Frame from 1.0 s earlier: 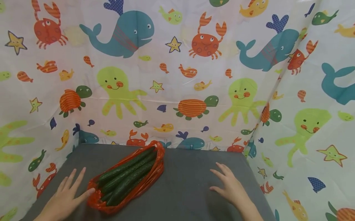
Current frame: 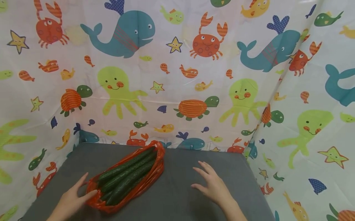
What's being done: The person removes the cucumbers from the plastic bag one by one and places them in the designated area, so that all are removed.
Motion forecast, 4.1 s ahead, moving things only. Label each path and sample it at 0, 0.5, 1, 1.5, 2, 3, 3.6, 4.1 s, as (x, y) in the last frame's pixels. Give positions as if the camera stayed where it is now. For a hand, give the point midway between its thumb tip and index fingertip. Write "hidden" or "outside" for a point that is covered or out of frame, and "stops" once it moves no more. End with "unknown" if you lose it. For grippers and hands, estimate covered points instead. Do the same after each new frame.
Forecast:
left hand: (95, 178) (96, 183) (97, 184) (96, 184) (96, 183) (98, 185) (100, 184) (101, 184)
right hand: (194, 176) (185, 174) (175, 171) (161, 169) (150, 168) (136, 170) (134, 175) (133, 177)

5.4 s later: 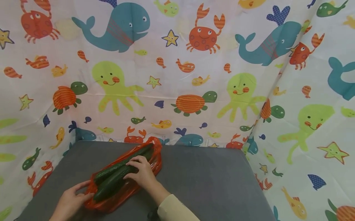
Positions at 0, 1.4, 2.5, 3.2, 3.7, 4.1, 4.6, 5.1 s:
dark green cucumber: (122, 174) (136, 161) (178, 157) (191, 154) (196, 153) (196, 153) (196, 151) (196, 149)
right hand: (127, 170) (135, 162) (177, 157) (190, 154) (194, 151) stops

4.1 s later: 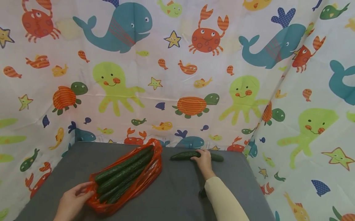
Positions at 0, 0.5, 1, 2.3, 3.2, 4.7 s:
right hand: (194, 154) (194, 151) (194, 151) (183, 142) (168, 142) (141, 159)

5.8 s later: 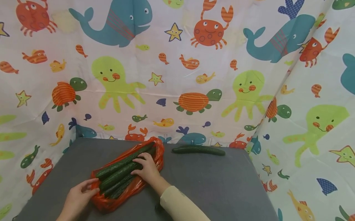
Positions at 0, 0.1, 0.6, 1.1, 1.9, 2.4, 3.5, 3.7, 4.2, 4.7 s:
dark green cucumber: (128, 170) (127, 170) (127, 170) (127, 170) (128, 167) (123, 164) (144, 158) (153, 156) (170, 154) (183, 156)
right hand: (134, 165) (134, 166) (133, 167) (133, 167) (132, 164) (126, 163) (150, 155) (156, 154) (169, 154) (183, 155)

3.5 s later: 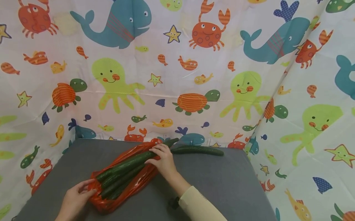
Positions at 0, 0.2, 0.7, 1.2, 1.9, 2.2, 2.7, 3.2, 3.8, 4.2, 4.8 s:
dark green cucumber: (144, 158) (152, 156) (169, 154) (182, 156) (195, 154) (198, 155) stops
right hand: (149, 155) (155, 154) (168, 154) (182, 155) (194, 154) (196, 154) (198, 155) (197, 154) (199, 154) (192, 150) (176, 153)

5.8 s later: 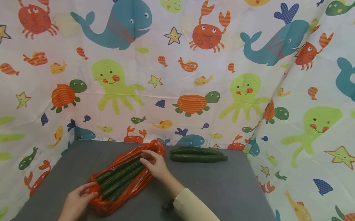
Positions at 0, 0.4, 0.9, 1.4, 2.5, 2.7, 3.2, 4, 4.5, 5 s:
dark green cucumber: (128, 183) (128, 183) (128, 183) (128, 183) (130, 184) (130, 184) (127, 181) (121, 170) (116, 162) (116, 151)
right hand: (143, 154) (135, 161) (141, 167) (138, 176) (135, 182) (135, 182) (134, 178) (133, 168) (130, 160) (132, 152)

